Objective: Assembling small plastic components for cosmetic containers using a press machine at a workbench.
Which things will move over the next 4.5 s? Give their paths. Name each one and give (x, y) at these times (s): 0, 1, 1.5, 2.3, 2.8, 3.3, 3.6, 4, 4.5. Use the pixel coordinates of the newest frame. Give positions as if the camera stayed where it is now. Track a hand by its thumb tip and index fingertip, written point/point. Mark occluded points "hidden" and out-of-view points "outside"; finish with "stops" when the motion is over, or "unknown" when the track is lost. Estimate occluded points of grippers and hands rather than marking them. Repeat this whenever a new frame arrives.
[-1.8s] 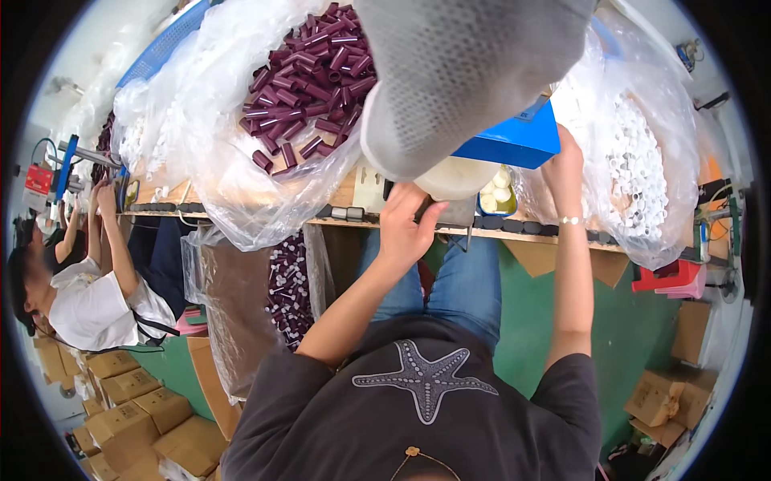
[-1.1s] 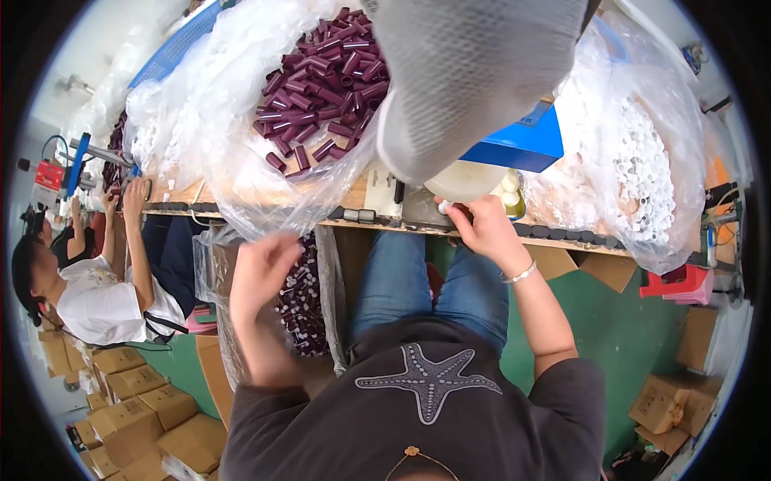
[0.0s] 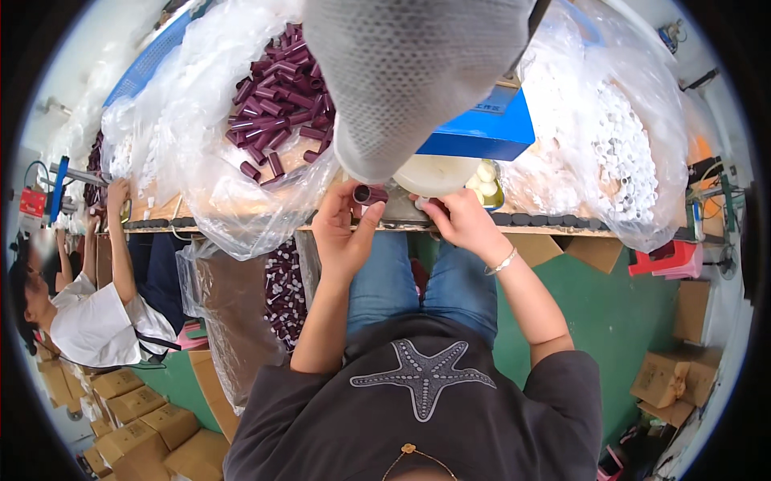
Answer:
purple plastic tube: (369, 195) (385, 197) (382, 196) (414, 207) (404, 207) (407, 213) (412, 207) stops
left hand: (375, 205)/(364, 182) (393, 209)/(383, 183) (394, 206)/(386, 183) (428, 209)/(419, 195) stops
right hand: (422, 208)/(424, 201) (424, 205)/(426, 204) (421, 209)/(423, 205) (472, 248)/(473, 240) (611, 190)/(613, 189) (578, 172)/(582, 166) (490, 195)/(493, 186) (449, 196)/(454, 175) (427, 212)/(427, 183)

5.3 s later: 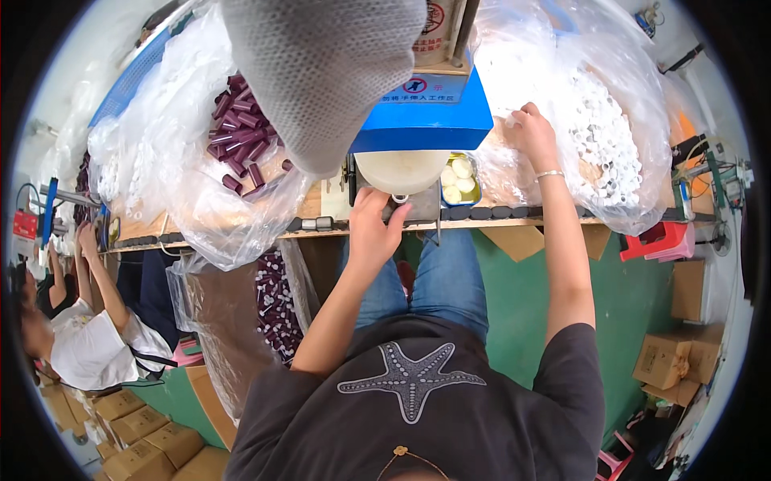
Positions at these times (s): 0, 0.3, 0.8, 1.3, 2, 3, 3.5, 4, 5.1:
purple plastic tube: (395, 206) (352, 234) (282, 281) hidden hidden hidden hidden hidden hidden
white plastic collar: (400, 197) (357, 224) (287, 270) hidden hidden hidden hidden hidden hidden
white plastic piece: hidden (510, 120) (535, 170) hidden hidden hidden hidden hidden hidden
purple plastic tube: hidden hidden hidden hidden hidden (372, 207) (391, 206) stops
left hand: (407, 210)/(398, 188) (399, 203)/(391, 186) (297, 286)/(290, 269) (284, 299)/(281, 288) (261, 151)/(253, 145) (386, 208)/(376, 188) (401, 213)/(390, 196) (401, 210)/(392, 195) (402, 208)/(396, 190)
right hand: (515, 127)/(515, 118) (514, 122)/(516, 115) (533, 176)/(533, 168) (549, 240)/(551, 246) (503, 122)/(510, 120) (415, 219)/(417, 194) (583, 156)/(584, 153) (583, 161)/(586, 156) (425, 190)/(425, 182)

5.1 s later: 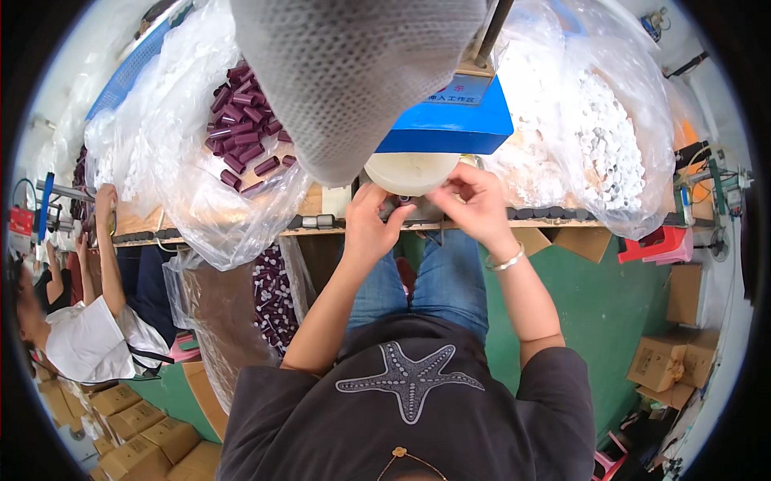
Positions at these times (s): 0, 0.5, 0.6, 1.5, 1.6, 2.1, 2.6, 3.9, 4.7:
purple plastic tube: (399, 202) (392, 206) (401, 204) (401, 204) (401, 204) (401, 198) (272, 291) hidden hidden
white plastic collar: hidden (403, 196) (404, 198) (404, 198) (404, 198) (407, 192) (280, 284) hidden hidden
purple plastic tube: hidden hidden hidden hidden hidden hidden hidden (302, 189) (355, 195)
left hand: (408, 206)/(402, 188) (405, 207)/(398, 186) (401, 214)/(392, 190) (399, 210)/(377, 185) (395, 216)/(378, 190) (410, 196)/(403, 184) (282, 293)/(273, 285) (299, 200)/(296, 179) (401, 212)/(400, 192)
right hand: (433, 190)/(433, 181) (415, 213)/(423, 197) (441, 239)/(446, 210) (656, 388)/(685, 250) (626, 360)/(619, 229) (595, 277)/(528, 189) (604, 167)/(607, 165) (405, 208)/(413, 205) (604, 173)/(607, 169)

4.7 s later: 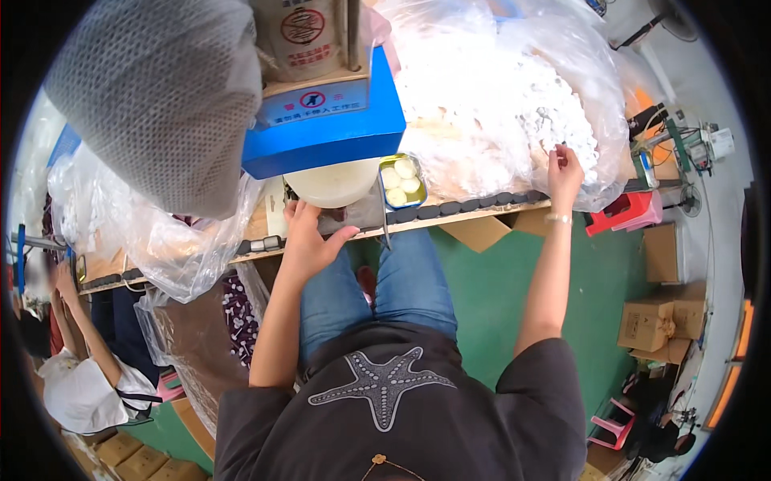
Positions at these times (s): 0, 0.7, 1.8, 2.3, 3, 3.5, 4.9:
purple plastic tube: (296, 212) (338, 211) (336, 216) (309, 237) (271, 267) hidden hidden
white plastic collar: hidden (413, 184) (343, 207) (314, 228) (279, 254) hidden hidden
left hand: (345, 222)/(340, 202) (345, 219)/(338, 199) (344, 220)/(339, 200) (322, 243)/(302, 215) (284, 270)/(274, 259) (223, 268)/(224, 266) (307, 225)/(295, 202)
right hand: (552, 151)/(556, 147) (426, 189)/(423, 180) (351, 219)/(347, 179) (477, 158)/(477, 147) (469, 134)/(467, 124) (342, 215)/(351, 207) (443, 180)/(442, 173)

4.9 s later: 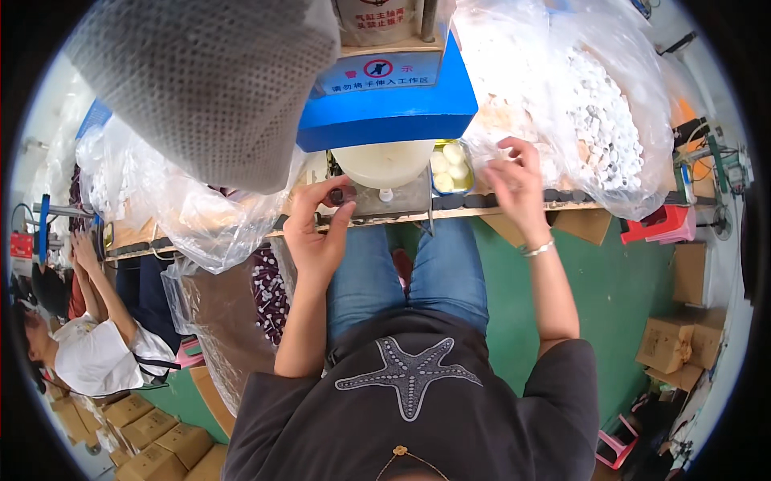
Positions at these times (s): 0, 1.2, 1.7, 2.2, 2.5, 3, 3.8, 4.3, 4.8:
purple plastic tube: (339, 195) (381, 197) (373, 196) (364, 195) (266, 303) hidden hidden hidden hidden
white plastic collar: hidden (390, 187) (382, 185) (374, 182) (271, 297) hidden hidden hidden hidden
purple plastic tube: hidden hidden hidden hidden hidden hidden (314, 186) (391, 193) (390, 190)
left hand: (351, 204)/(341, 180) (388, 202)/(386, 178) (354, 221)/(341, 196) (383, 196)/(374, 172) (278, 308)/(268, 300) (278, 142)/(265, 150) (321, 195)/(311, 171) (390, 206)/(391, 181) (393, 198)/(394, 178)
right hand: (493, 171)/(493, 164) (391, 198)/(394, 182) (512, 124)/(515, 120) (497, 102)/(512, 99) (500, 129)/(497, 121) (417, 179)/(410, 162) (395, 199)/(393, 189) (454, 210)/(455, 189) (469, 221)/(470, 204)

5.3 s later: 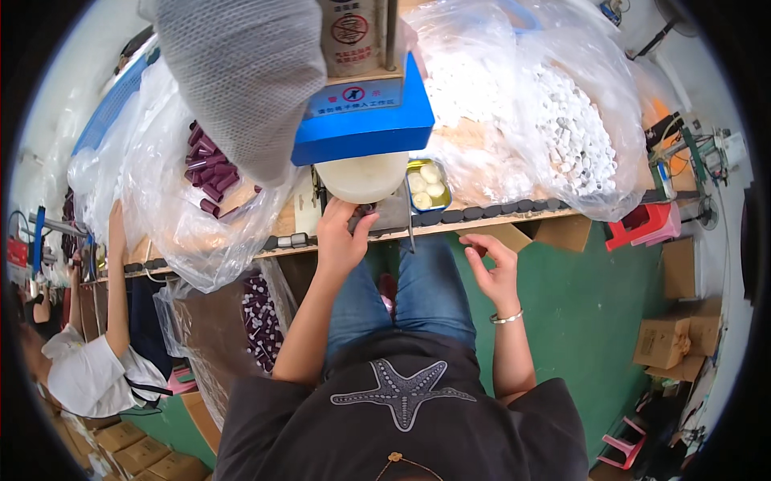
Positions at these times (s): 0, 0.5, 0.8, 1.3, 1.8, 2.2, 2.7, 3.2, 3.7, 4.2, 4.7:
white plastic collar: hidden hidden hidden hidden (428, 173) (433, 178) (370, 206) (367, 206) (365, 205) hidden hidden
small white plastic insert: hidden hidden hidden hidden hidden hidden hidden hidden (471, 119) (435, 152) (381, 204)
left hand: (372, 217)/(368, 198) (358, 218)/(357, 197) (360, 217)/(359, 199) (366, 213)/(364, 195) (372, 221)/(368, 202) (373, 219)/(367, 203) (371, 221)/(368, 199) (359, 238)/(339, 208) (367, 216)/(357, 199) (258, 331)/(248, 327) (229, 189)/(227, 178)
right hand: (470, 249)/(469, 237) (538, 220)/(539, 213) (580, 165)/(581, 158) (562, 158)/(561, 146) (441, 190)/(437, 183) (436, 187)/(436, 185) (371, 208)/(376, 201) (422, 234)/(425, 201) (473, 122)/(475, 117) (476, 122)/(481, 117) (386, 209)/(384, 199)

